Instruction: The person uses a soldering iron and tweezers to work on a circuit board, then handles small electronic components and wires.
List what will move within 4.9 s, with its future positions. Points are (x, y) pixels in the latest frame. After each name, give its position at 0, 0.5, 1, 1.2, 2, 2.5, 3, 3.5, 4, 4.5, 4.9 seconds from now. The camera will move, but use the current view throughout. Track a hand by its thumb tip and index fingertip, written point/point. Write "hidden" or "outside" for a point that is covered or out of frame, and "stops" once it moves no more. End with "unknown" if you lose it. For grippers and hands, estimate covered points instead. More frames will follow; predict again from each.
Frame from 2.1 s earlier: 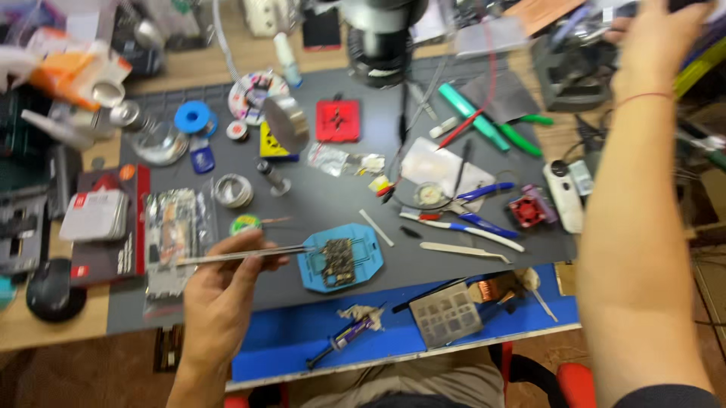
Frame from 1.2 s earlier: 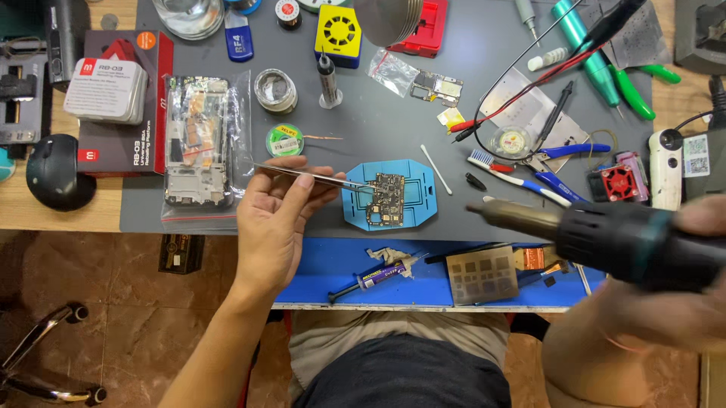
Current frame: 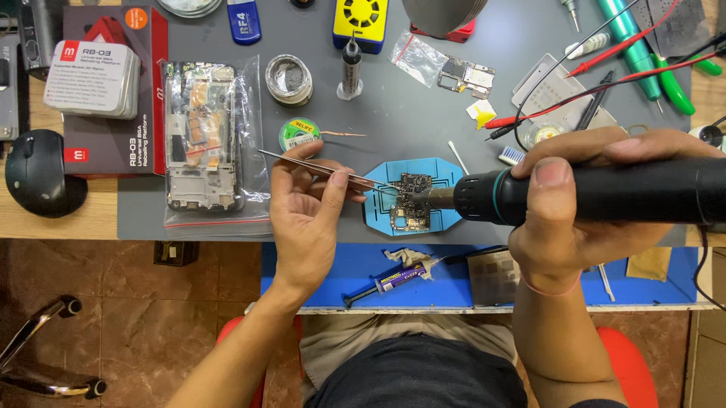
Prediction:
black and teal hot air gun: (584, 193) (592, 193) (599, 186) (599, 187) (599, 191) (599, 191) (592, 191) (596, 189) stops
left hand: (340, 175)/(322, 148) (326, 174)/(310, 153) (326, 178)/(307, 168) (327, 179)/(309, 150) (328, 180)/(309, 168) (330, 176)/(319, 158) (341, 177)/(335, 158) (340, 178)/(334, 166) stops
right hand: (553, 159)/(616, 158) (547, 158)/(617, 155) (555, 153)/(621, 148) (552, 155)/(617, 149) (559, 156)/(626, 151) (557, 157)/(621, 152) (553, 157)/(618, 150) (561, 155)/(626, 149) (558, 156)/(621, 151) (560, 156)/(622, 148) (568, 154)/(626, 147)

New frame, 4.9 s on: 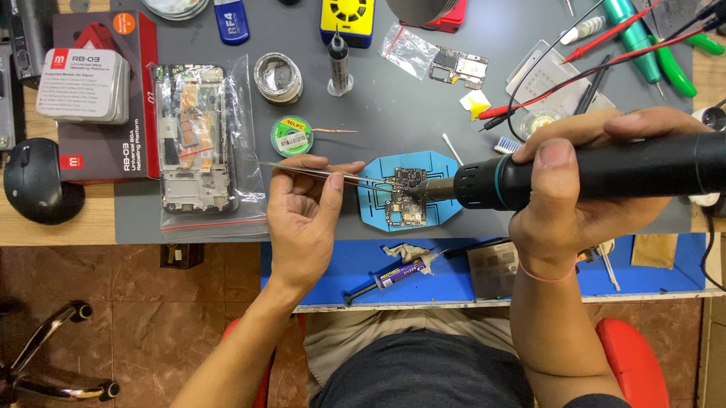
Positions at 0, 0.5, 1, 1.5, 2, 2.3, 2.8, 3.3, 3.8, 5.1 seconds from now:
right hand: (557, 141)/(616, 131) (560, 139)/(622, 131) (563, 141)/(624, 134) (568, 143)/(629, 133) (558, 143)/(621, 134) (546, 143)/(613, 133) (534, 142)/(600, 133) (537, 142)/(602, 133) (538, 140)/(605, 131) (532, 144)/(599, 133)

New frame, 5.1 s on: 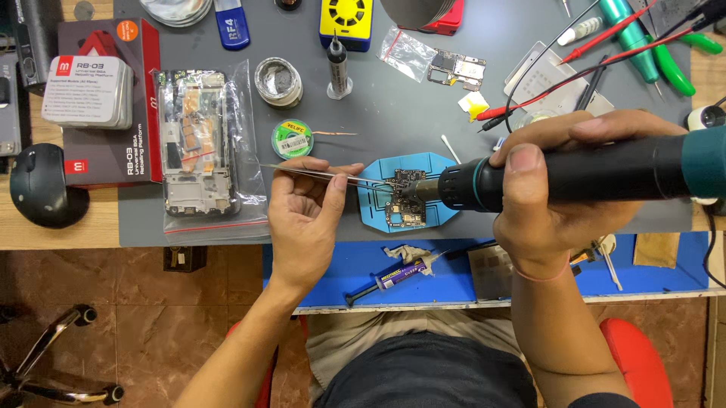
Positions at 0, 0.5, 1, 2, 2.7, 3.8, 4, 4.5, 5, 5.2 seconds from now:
right hand: (527, 144)/(593, 133) (529, 142)/(594, 136) (529, 144)/(592, 137) (534, 143)/(596, 136) (534, 143)/(601, 129) (525, 144)/(589, 135) (519, 139)/(587, 131) (507, 141)/(575, 129) (504, 146)/(567, 133) (507, 141)/(573, 131)

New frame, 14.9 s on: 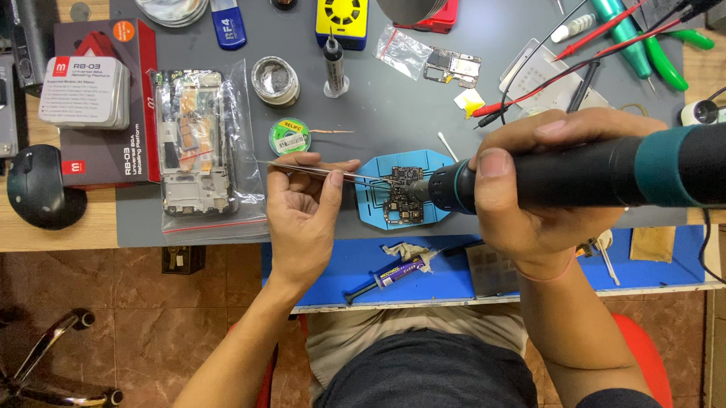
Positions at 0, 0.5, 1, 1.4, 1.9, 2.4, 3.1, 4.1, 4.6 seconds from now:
right hand: (493, 144)/(560, 130) (490, 142)/(553, 130) (483, 140)/(540, 130) (483, 145)/(549, 131) (488, 142)/(552, 131) (489, 139)/(551, 129) (521, 138)/(592, 131) (514, 138)/(581, 129) (510, 135)/(577, 125)

